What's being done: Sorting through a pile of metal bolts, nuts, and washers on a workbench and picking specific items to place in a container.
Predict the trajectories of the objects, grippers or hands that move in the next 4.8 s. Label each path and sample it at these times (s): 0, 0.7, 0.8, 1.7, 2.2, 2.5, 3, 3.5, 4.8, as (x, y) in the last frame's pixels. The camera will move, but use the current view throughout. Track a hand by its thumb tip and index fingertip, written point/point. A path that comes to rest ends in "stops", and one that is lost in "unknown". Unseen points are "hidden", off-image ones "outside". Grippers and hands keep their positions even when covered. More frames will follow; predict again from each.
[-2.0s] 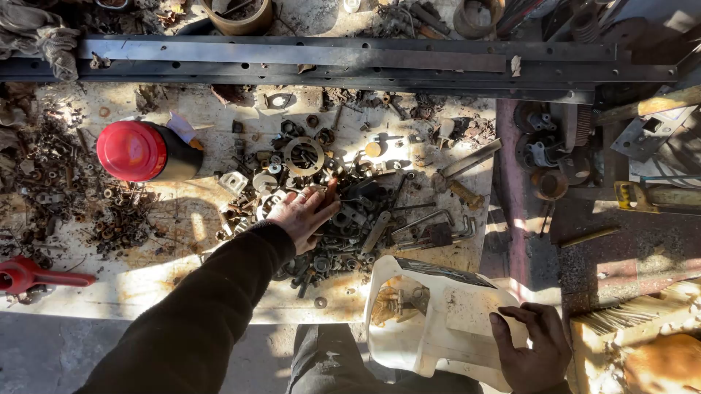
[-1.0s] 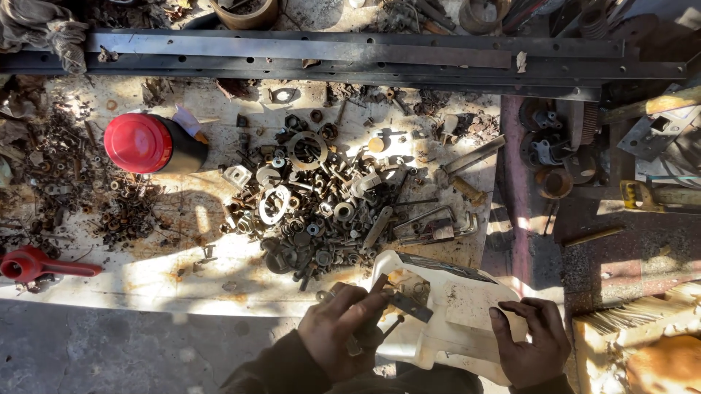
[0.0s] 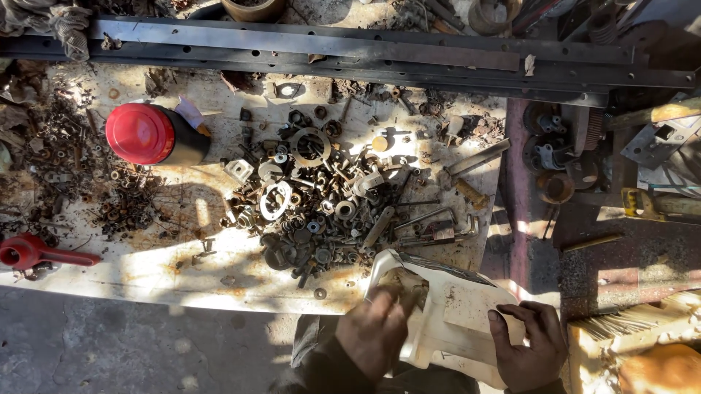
small gray metal bracket: (368, 182) (368, 182) (368, 182) (376, 177) (340, 205) (395, 291) hidden hidden hidden
flat oblong metal strip: (379, 227) (379, 227) (379, 227) (379, 227) (379, 227) (379, 227) (371, 226) (392, 288) hidden
left hand: (410, 323)/(420, 293) (350, 255)/(349, 247) (357, 234)/(359, 216) (383, 198)/(385, 160) (353, 206)/(351, 193) (393, 280)/(385, 260) (374, 220)/(371, 212) (376, 282)/(379, 261) (378, 246)/(389, 232)

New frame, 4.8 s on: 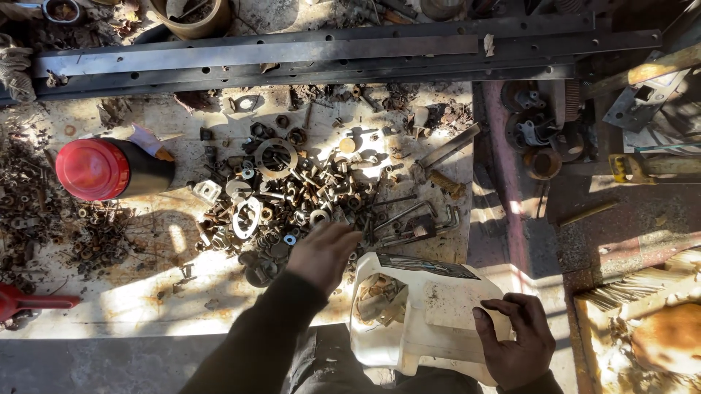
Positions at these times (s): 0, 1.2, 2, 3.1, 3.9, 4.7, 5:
left hand: (349, 253)/(359, 236) (386, 332)/(385, 317) (345, 249)/(347, 222) (389, 327)/(392, 310) (302, 280)/(300, 262) (291, 301)/(278, 284) (290, 288)/(288, 270)

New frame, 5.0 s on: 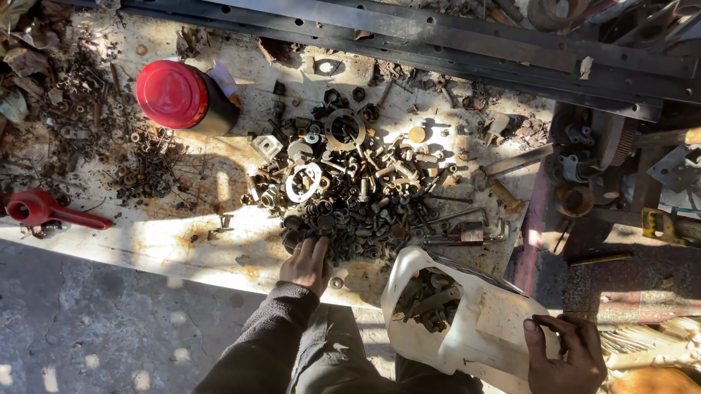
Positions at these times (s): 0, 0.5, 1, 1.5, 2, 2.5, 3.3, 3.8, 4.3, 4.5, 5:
round rusty metal disc: (292, 240) (292, 240) (292, 240) (295, 241) (296, 257) (445, 298) stops
left hand: (324, 256)/(327, 238) (325, 260)/(330, 238) (429, 350)/(439, 323) (319, 248)/(273, 229) (313, 261)/(305, 247) (381, 293)/(373, 267) (360, 235)/(368, 211) (368, 228)/(363, 202) (352, 217)/(350, 200) (351, 232)/(355, 219) (418, 342)/(423, 294)

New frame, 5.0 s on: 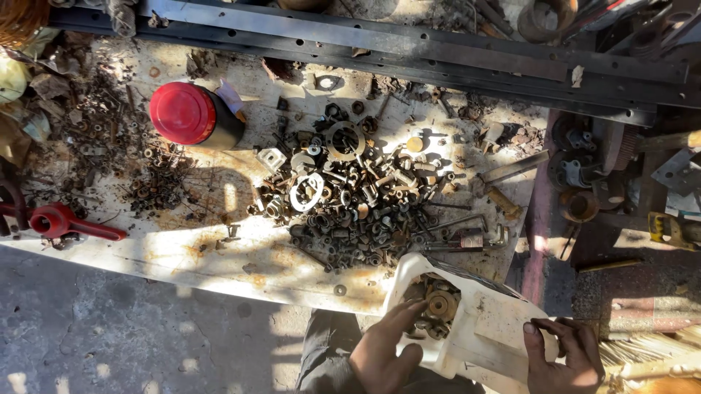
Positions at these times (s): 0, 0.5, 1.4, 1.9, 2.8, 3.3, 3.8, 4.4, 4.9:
shiny flat metal ring: (307, 193) (307, 193) (316, 203) (322, 206) (404, 318) (413, 303) stops
left hand: (414, 347)/(418, 299) (362, 224)/(346, 177) (359, 222)/(354, 200) (338, 205)/(343, 204) (403, 291)/(416, 286) (425, 321)/(436, 302) (336, 276)/(334, 269) (346, 226)/(349, 204) (335, 204)/(337, 194)

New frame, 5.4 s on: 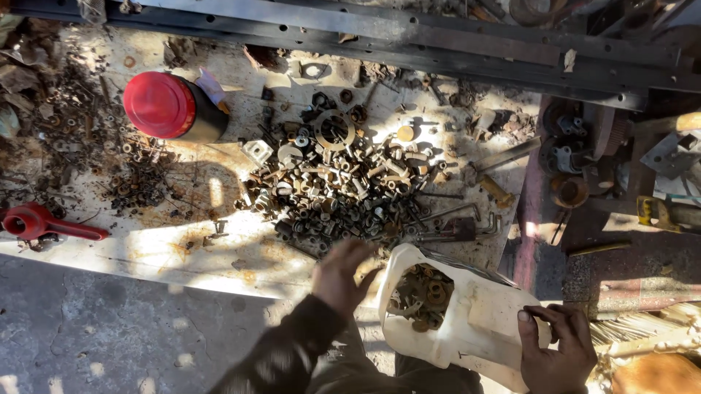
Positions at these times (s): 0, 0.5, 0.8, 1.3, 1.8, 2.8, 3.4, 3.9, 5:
bunch of bolts and washers: hidden hidden hidden hidden hidden (377, 194) (378, 229) (400, 284) (447, 342)
left hand: (378, 270)/(379, 248) (346, 229)/(366, 222) (348, 220)/(353, 204) (416, 326)/(424, 307) (389, 282)/(395, 277) (383, 203)/(380, 202) (378, 234)/(377, 230) (401, 294)/(396, 285) (399, 338)/(412, 315)
right hand: (522, 313)/(533, 306) (524, 317)/(533, 311) (523, 316)/(532, 311) (523, 315)/(531, 309) (522, 315)/(531, 309) (526, 316)/(535, 311) (526, 318)/(535, 312) (527, 317)/(535, 316) (538, 330)/(460, 314)

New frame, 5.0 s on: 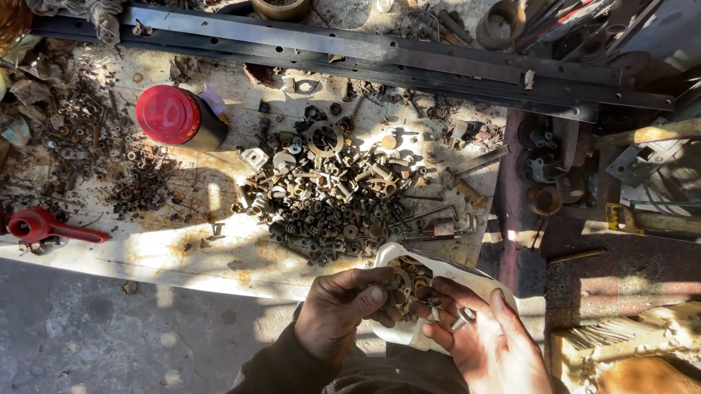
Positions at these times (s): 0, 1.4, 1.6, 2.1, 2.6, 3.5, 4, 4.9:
bunch of bolts and washers: (422, 301) (406, 296) (406, 296) (415, 298) (424, 309) (413, 305) (416, 314) (435, 330)
left hand: (379, 294)/(391, 276) (388, 297)/(392, 285) (389, 297)/(392, 287) (397, 311)/(402, 295) (401, 321)/(408, 309) (390, 311)/(398, 294) (386, 315)/(389, 298) (360, 319)/(395, 273)
right hand: (501, 288)/(436, 283) (477, 292)/(413, 279) (474, 292)/(411, 279) (431, 303)/(427, 283) (440, 315)/(437, 294) (485, 286)/(423, 289) (482, 285)/(413, 288) (491, 284)/(405, 294)

